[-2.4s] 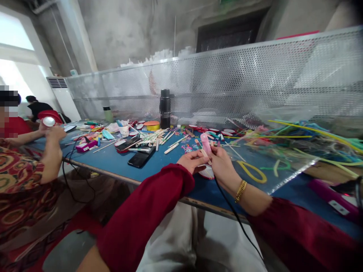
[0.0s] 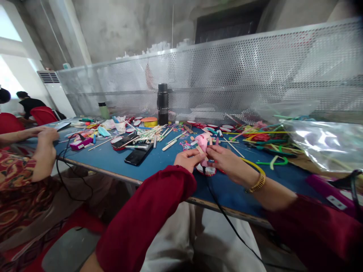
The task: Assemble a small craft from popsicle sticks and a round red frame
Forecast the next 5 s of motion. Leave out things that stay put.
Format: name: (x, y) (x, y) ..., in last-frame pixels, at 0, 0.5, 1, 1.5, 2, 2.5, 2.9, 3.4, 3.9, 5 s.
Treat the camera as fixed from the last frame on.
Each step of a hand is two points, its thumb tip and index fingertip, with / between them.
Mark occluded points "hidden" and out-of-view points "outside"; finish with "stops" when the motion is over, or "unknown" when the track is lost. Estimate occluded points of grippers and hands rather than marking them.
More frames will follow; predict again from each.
pink hot glue gun: (203, 144) (225, 146) (258, 149) (254, 157) (243, 166) (242, 165) stops
wooden popsicle stick: (201, 151) (209, 153) (212, 150) (209, 154) (206, 153) (209, 154) stops
left hand: (208, 153)/(203, 155) (218, 159)/(212, 160) (223, 153)/(213, 157) (213, 159)/(210, 161) (208, 161)/(210, 156) (208, 162)/(213, 158) stops

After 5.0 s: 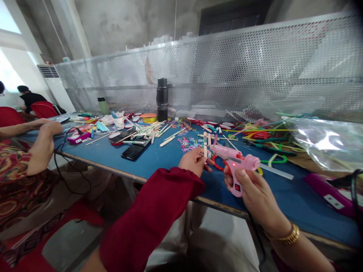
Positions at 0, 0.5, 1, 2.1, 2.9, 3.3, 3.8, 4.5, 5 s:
pink hot glue gun: (237, 162) (236, 163) (236, 164) (239, 167) (254, 164) (257, 163) stops
wooden popsicle stick: (205, 151) (205, 151) (204, 152) (203, 161) (197, 166) (193, 168) stops
left hand: (206, 159)/(210, 154) (204, 158)/(209, 154) (205, 158)/(209, 155) (202, 152)/(204, 150) (184, 159)/(186, 139) (183, 133)/(190, 137) (195, 143)/(187, 150) (192, 151)/(183, 152) (186, 144)/(172, 151)
right hand: (234, 167)/(225, 174) (232, 168)/(225, 176) (233, 170)/(226, 178) (234, 172)/(228, 181) (252, 168)/(237, 175) (256, 166)/(240, 174) (257, 165)/(240, 173) stops

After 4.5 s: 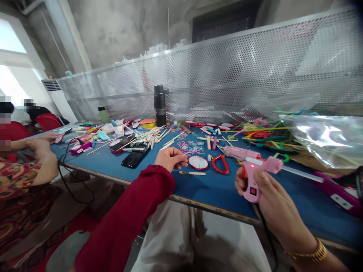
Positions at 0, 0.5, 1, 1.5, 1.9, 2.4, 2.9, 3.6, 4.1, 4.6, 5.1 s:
pink hot glue gun: (254, 163) (256, 163) (254, 164) (254, 163) (256, 163) (256, 162) (254, 162) (251, 163) (241, 164) (236, 167) (238, 166)
wooden popsicle stick: (193, 173) (193, 173) (193, 173) (193, 173) (193, 173) (193, 173) (193, 173) (192, 154) (204, 147) stops
left hand: (190, 155)/(182, 157) (184, 149)/(171, 157) (178, 142)/(169, 155) (186, 155)/(178, 157) (186, 160)/(181, 155) (182, 172)/(180, 168) (181, 165)/(181, 165) (180, 157)/(182, 157) (194, 148)/(191, 147) stops
right hand: (254, 168)/(240, 175) (254, 167)/(240, 174) (253, 168)/(240, 174) (253, 167)/(240, 175) (254, 166)/(240, 174) (253, 166)/(240, 173) (253, 165)/(240, 175) (251, 165)/(238, 175) (241, 170)/(228, 177) (233, 172)/(224, 180) (235, 170)/(226, 179)

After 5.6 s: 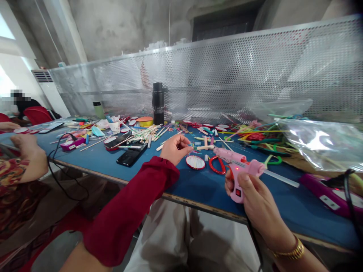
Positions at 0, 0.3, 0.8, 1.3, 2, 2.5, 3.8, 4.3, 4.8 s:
pink hot glue gun: (240, 165) (241, 165) (234, 166) (232, 166) (240, 165) (241, 165) (236, 168) (248, 153) (241, 162)
right hand: (237, 169)/(228, 180) (238, 168)/(228, 178) (230, 170)/(222, 182) (228, 171)/(220, 181) (235, 169)/(229, 179) (239, 169)/(230, 181) (232, 173)/(220, 178) (253, 162)/(255, 164) (244, 164)/(246, 164)

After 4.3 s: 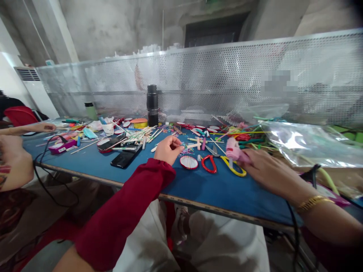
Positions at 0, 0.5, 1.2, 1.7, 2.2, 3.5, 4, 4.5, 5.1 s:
pink hot glue gun: (236, 153) (230, 161) (246, 167) stops
wooden popsicle stick: (192, 146) (194, 147) (193, 145) (190, 148) (198, 152) (195, 141) (193, 140) stops
round red frame with white center: (189, 162) (189, 162) (189, 162) (189, 162) (189, 162) (191, 153) stops
left hand: (183, 147)/(179, 145) (184, 148)/(180, 145) (188, 152)/(183, 145) (188, 151)/(186, 141) (186, 142)/(180, 138) (189, 149)/(182, 147) stops
right hand: (241, 160)/(242, 162) (233, 162)/(234, 163) (197, 149)/(195, 147) (190, 146)/(190, 149) (193, 142)/(195, 146) (194, 134)/(199, 142) (193, 136)/(196, 142) stops

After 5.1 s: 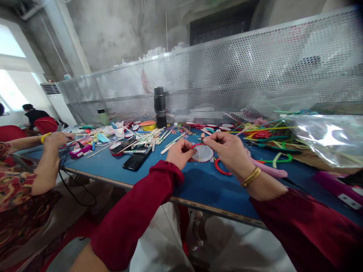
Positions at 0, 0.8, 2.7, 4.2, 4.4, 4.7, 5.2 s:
round red frame with white center: (202, 153) (201, 154) (196, 165) stops
left hand: (200, 149)/(192, 149) (197, 151)/(190, 150) (195, 157)/(191, 154) (196, 153)/(190, 157) (195, 140)/(191, 149) (203, 139)/(201, 150) (202, 146)/(198, 154)
right hand: (203, 138)/(206, 144) (201, 140)/(204, 144) (209, 137)/(208, 137) (240, 120)/(241, 118) (223, 128)/(220, 128) (202, 145)/(201, 147) (201, 147)/(202, 154)

